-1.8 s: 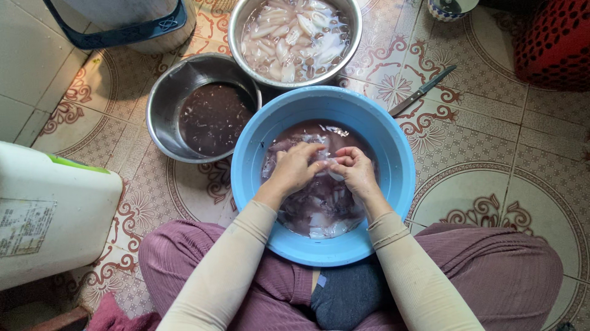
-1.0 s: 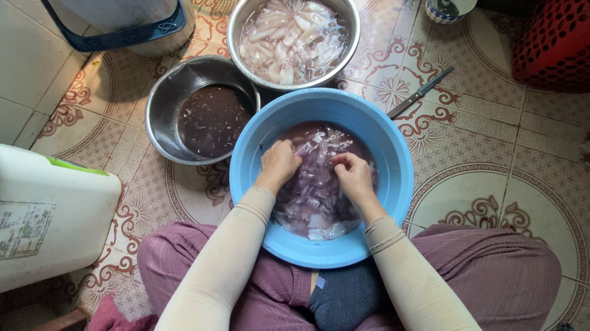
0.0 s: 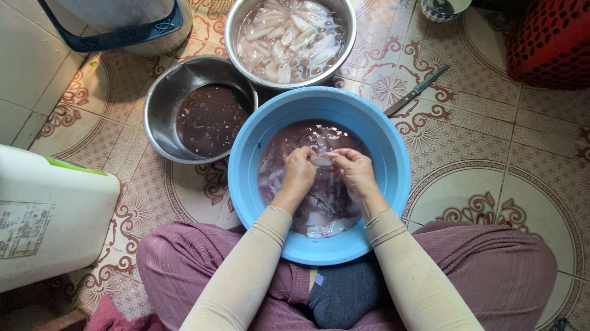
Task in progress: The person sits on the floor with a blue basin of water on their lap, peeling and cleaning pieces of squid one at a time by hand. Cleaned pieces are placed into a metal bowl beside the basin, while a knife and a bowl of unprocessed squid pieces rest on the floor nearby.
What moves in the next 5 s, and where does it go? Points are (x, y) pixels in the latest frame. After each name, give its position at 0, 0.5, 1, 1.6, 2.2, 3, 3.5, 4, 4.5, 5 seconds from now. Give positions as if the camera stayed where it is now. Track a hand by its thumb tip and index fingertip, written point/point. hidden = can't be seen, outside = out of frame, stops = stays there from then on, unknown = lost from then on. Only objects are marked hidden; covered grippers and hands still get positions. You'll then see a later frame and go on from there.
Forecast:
left hand: (308, 158)/(313, 156) (321, 158)/(320, 154) (300, 163)/(299, 161) (319, 154)/(319, 156) (324, 152)/(320, 154) (307, 148)/(303, 149) (322, 159)/(323, 156) (321, 162)/(324, 155) (295, 158)/(297, 152) (324, 151)/(322, 155)
right hand: (333, 157)/(332, 154) (335, 157)/(333, 146) (332, 159)/(335, 143) (332, 159)/(336, 145) (331, 158)/(332, 149) (331, 159)/(328, 152) (324, 166)/(329, 154) (324, 167)/(329, 154) (325, 169)/(329, 153) (331, 163)/(331, 153)

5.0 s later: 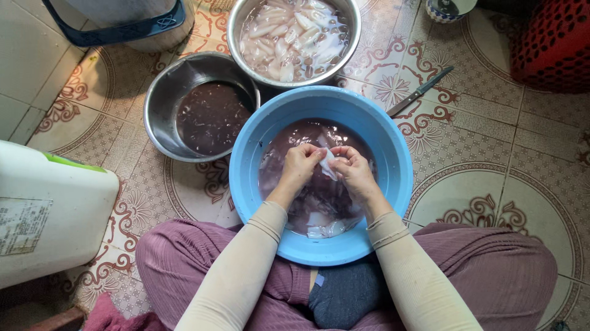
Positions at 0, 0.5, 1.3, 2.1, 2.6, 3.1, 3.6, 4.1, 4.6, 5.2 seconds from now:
white squid tube: (327, 164) (336, 153) (341, 154) (337, 155) (329, 156) (332, 156) (345, 149) (341, 149) (342, 148) (342, 159)
left hand: (325, 151)/(323, 155) (310, 152)/(307, 152) (313, 163)/(308, 160) (318, 152)/(314, 145) (323, 150)/(324, 154) (323, 152)/(326, 156) (293, 156)/(288, 153) (331, 151)/(326, 158) (311, 156)/(307, 159) (336, 150)/(330, 153)
right hand: (332, 162)/(332, 153) (338, 156)/(336, 146) (344, 152)/(347, 144) (337, 156)/(342, 147) (333, 158)/(336, 148) (336, 154)/(332, 154) (349, 152)/(347, 146) (342, 156)/(342, 142) (348, 149)/(352, 146) (345, 150)/(353, 149)

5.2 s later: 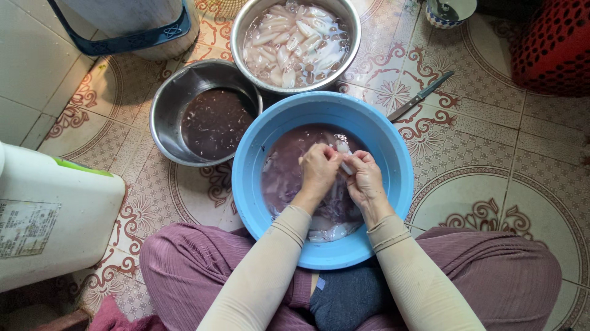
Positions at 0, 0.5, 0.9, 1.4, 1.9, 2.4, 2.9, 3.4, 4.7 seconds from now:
white squid tube: (345, 164) (341, 161) (331, 157) (301, 46) stops
white squid tube: hidden hidden hidden hidden (342, 160) (339, 153) (336, 156) (331, 164) (336, 157)
left hand: (339, 154)/(332, 157) (309, 149)/(307, 151) (324, 152)/(314, 151) (315, 134)/(314, 133) (335, 157)/(331, 156) (329, 156)/(320, 151) (314, 148)/(314, 154) (309, 149)/(306, 148) (316, 147)/(316, 146)
right hand: (347, 155)/(355, 154) (343, 157)/(346, 150) (334, 164)/(336, 160) (335, 179)/(332, 176) (352, 153)/(347, 152) (341, 157)/(337, 153) (339, 157)/(335, 151) (336, 163)/(327, 160) (337, 159)/(332, 153)

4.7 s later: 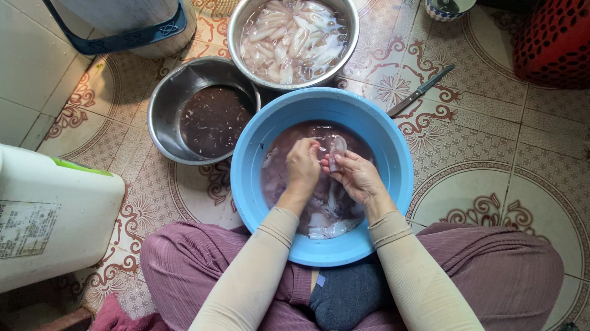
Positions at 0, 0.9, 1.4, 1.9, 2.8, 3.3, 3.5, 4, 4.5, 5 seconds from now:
white squid tube: (336, 154) (331, 156) (325, 174) (330, 174) (329, 173) (345, 169) (339, 169) (335, 164) stops
left hand: (315, 144)/(316, 142) (325, 147)/(322, 150) (301, 138)/(296, 141) (332, 159)/(328, 158) (310, 152)/(308, 153) (319, 156)/(320, 146) (329, 159)/(330, 157) (305, 164)/(306, 158) (329, 164)/(324, 153) (328, 160)/(325, 154)
right hand: (337, 155)/(332, 150) (339, 154)/(332, 152) (326, 169)/(323, 157) (328, 169)/(329, 156) (327, 172)/(331, 157) (343, 160)/(336, 162) (341, 158)/(328, 162) (333, 161)/(328, 159) (332, 163)/(329, 159) (330, 166)/(327, 156)

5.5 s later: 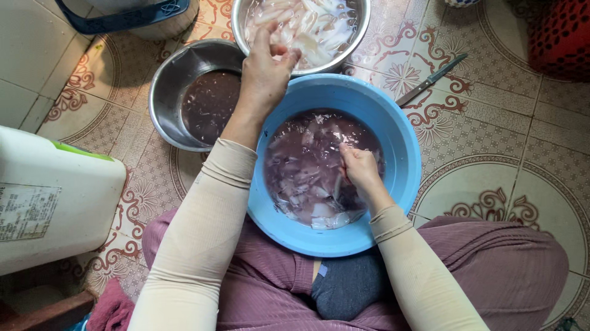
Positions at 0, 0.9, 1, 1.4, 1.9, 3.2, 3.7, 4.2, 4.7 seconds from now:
translucent white squid piece: hidden (330, 155) (330, 157) (337, 145) (334, 148) (337, 162) (334, 159) (334, 160) (342, 146)
left hand: (293, 57)/(284, 43) (329, 150)/(327, 151) (328, 152)/(328, 150) (308, 153)/(306, 153) (330, 147)/(329, 146) (330, 148)/(327, 147) (331, 145)/(328, 147) (331, 147)/(329, 149) (317, 144)/(313, 142)
right hand: (338, 148)/(338, 164) (337, 149)/(336, 147) (338, 148)/(338, 146) (350, 142)/(352, 138) (338, 148)/(343, 139) (338, 145)/(332, 148) (334, 151)/(333, 152) (334, 150)/(332, 153) (347, 144)/(350, 139)

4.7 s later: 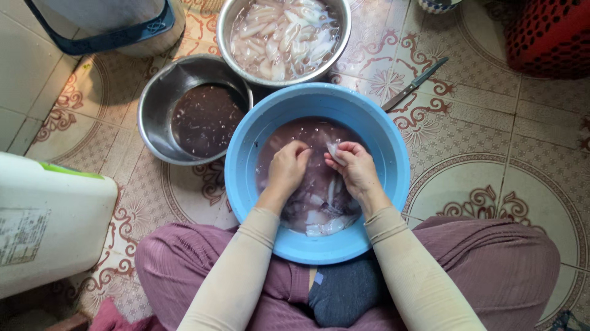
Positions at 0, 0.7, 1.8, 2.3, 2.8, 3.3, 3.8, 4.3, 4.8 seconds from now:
translucent white squid piece: (334, 152) (331, 150) (335, 146) (336, 155) (338, 154) (327, 152) (325, 156) (324, 161) (322, 162)
left hand: (309, 151)/(305, 150) (315, 152)/(310, 150) (337, 154)/(329, 151) (328, 160)/(330, 154) (303, 160)/(302, 154) (314, 149)/(311, 148) (313, 148)/(308, 143) (289, 160)/(290, 155) (308, 149)/(304, 151)
right hand: (338, 149)/(341, 144) (342, 147)/(335, 136) (343, 148)/(345, 140) (343, 151)/(347, 141) (344, 148)/(344, 138) (333, 151)/(330, 145) (329, 154)/(327, 148) (327, 157)/(323, 153) (326, 159)/(319, 155)

